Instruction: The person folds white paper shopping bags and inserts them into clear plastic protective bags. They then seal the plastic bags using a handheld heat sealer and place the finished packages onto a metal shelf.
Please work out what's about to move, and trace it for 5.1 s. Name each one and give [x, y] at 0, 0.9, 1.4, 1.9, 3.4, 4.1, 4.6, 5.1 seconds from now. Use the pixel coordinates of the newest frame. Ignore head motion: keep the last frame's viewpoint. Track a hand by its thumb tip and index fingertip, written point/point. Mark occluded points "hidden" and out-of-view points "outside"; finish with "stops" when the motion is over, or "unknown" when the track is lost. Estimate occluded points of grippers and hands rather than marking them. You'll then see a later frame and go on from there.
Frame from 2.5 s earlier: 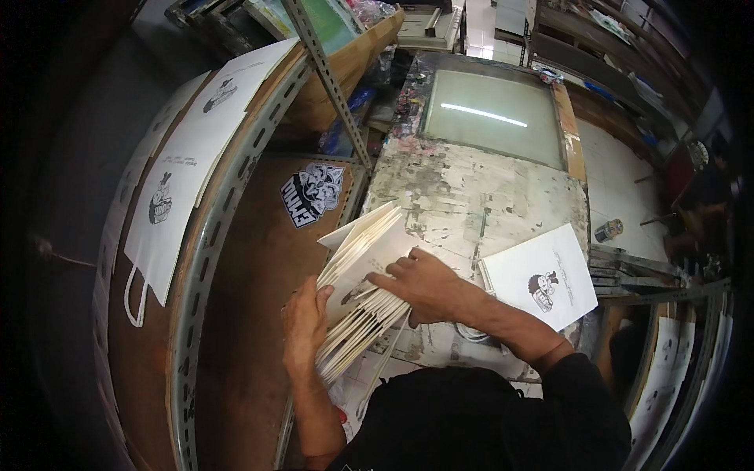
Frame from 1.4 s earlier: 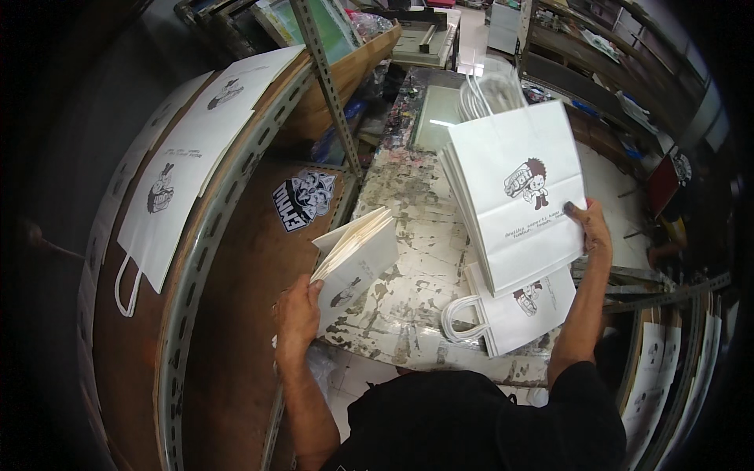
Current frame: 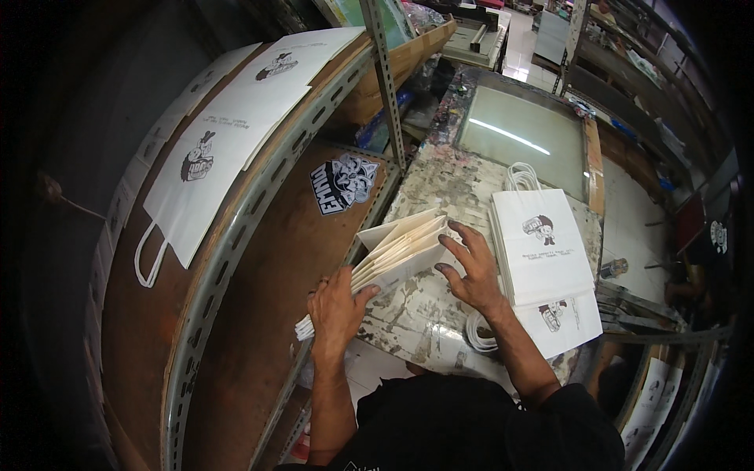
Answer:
right hand: [443, 268]/[444, 238] [440, 272]/[448, 243] [437, 269]/[442, 242] [430, 272]/[441, 247] [437, 270]/[451, 246] stops

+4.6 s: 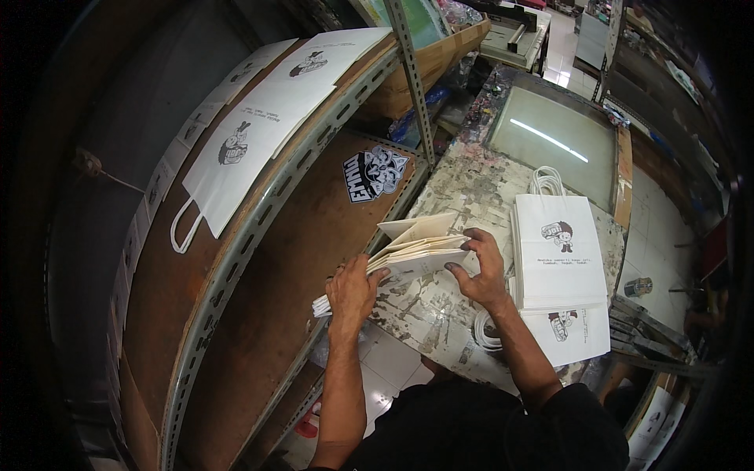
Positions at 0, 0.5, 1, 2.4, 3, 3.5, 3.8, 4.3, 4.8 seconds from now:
bundle of white paper bags: [417, 248] [416, 253] [436, 265] [441, 272] [441, 272] [440, 273] [440, 273] stops
left hand: [385, 272]/[367, 266] [383, 270]/[370, 270] [402, 295]/[390, 298] [411, 308]/[392, 303] stops
right hand: [452, 267]/[466, 246] [452, 264]/[464, 240] [466, 267]/[482, 242] [474, 278]/[490, 264] [476, 278]/[490, 267] [476, 281]/[493, 266] [474, 285]/[490, 268] [470, 285]/[488, 266] [473, 280]/[483, 261]

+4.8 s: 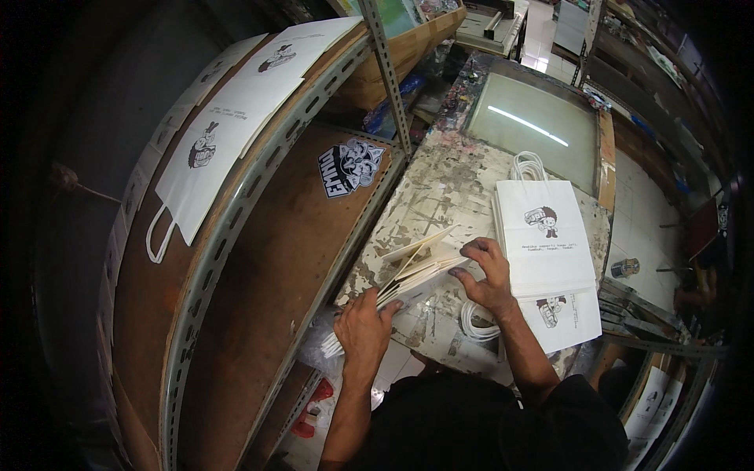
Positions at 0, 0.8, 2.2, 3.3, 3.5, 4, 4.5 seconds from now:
bundle of white paper bags: [421, 272] [420, 272] [420, 271] [424, 256] [503, 199] [542, 236] [541, 235]
left hand: [396, 304]/[376, 301] [405, 321]/[367, 281] [411, 317]/[369, 274] [386, 348]/[328, 340] [436, 341]/[414, 321] [475, 303]/[465, 267] [492, 236]/[473, 238]
right hand: [456, 271]/[466, 252] [453, 274]/[466, 244] [451, 281]/[469, 236] [515, 242]/[521, 232] [584, 237]/[590, 230] [569, 266]/[576, 264] [585, 256]/[616, 255]

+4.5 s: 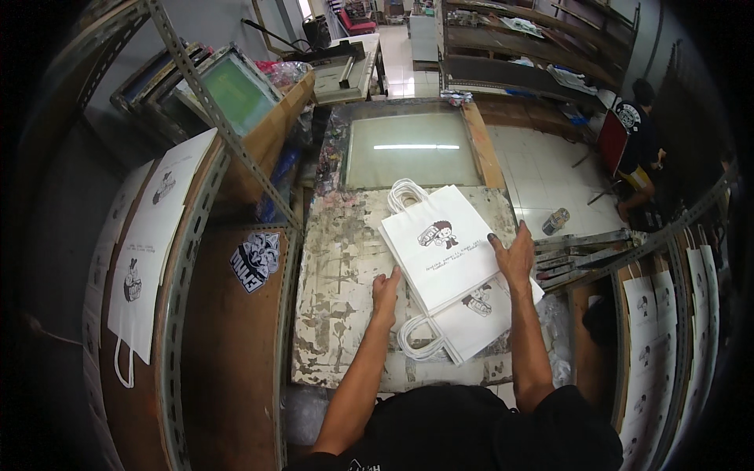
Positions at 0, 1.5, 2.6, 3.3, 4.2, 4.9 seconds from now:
bundle of white paper bags: hidden [320, 267] [318, 304] [320, 299] [300, 304] [338, 332]
bundle of white paper bags: [441, 245] [326, 298] [337, 327] [333, 327] [318, 330] hidden
left hand: [397, 267]/[386, 276] [336, 328]/[338, 326] [312, 358]/[270, 345] [299, 359]/[274, 351] [287, 353]/[276, 358] [360, 386]/[360, 382]
right hand: [490, 240]/[521, 222] [307, 297]/[296, 280] [376, 259]/[370, 205] [383, 260]/[376, 239] [350, 298]/[336, 277] [403, 266]/[378, 265]

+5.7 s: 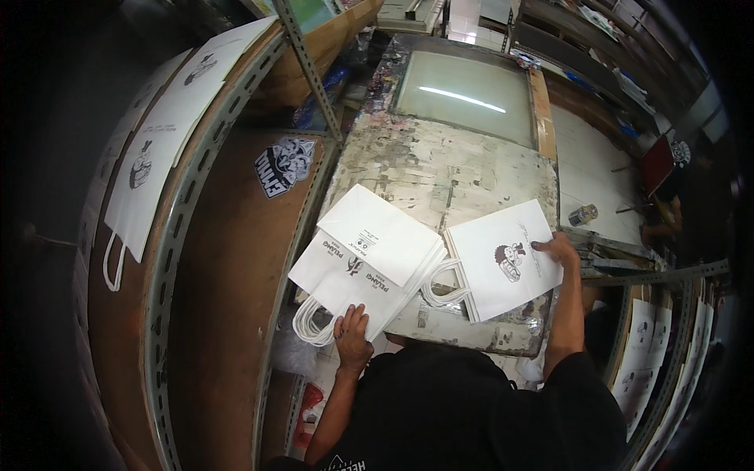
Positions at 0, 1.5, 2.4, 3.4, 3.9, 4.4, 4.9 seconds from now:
stack of white paper bags: [507, 259] [408, 277] [348, 270] [354, 267] [344, 278] stops
left hand: [360, 333]/[366, 314] [307, 318]/[337, 279] [324, 329]/[323, 327] [309, 346]/[316, 330] [288, 305]/[264, 283] [360, 227]/[350, 221] [357, 246]/[336, 213]
right hand: [535, 247]/[545, 242] [504, 191]/[499, 158] [395, 217]/[404, 178] [394, 216]/[410, 191] [448, 205]/[472, 189] [405, 269]/[398, 268] [436, 274]/[437, 270]

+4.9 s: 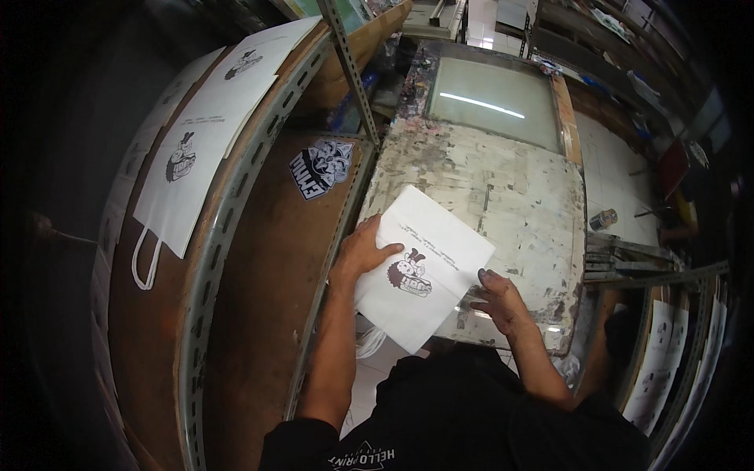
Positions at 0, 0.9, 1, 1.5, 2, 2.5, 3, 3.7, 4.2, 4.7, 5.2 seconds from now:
single white paper bag: [418, 266] [411, 258] [424, 265] [418, 305] [411, 283] [411, 281] [412, 277] [418, 275] [412, 271] stops
left hand: [399, 248]/[377, 216] [377, 315]/[370, 298] [390, 326]/[390, 307] [406, 311]/[396, 288] [358, 310]/[334, 288] [363, 313]/[335, 291] [364, 312]/[332, 290] [384, 253]/[371, 241] [393, 240]/[372, 221] [400, 234]/[381, 211] [399, 238]/[382, 216]
right hand: [479, 274]/[476, 272] [526, 270]/[492, 265] [528, 266]/[494, 264] [491, 281]/[494, 274] [477, 294]/[483, 267] [456, 334]/[455, 278] [468, 301]/[465, 284] [509, 248]/[487, 248] [456, 275]/[479, 233] [439, 277]/[463, 235] [435, 277]/[457, 240]

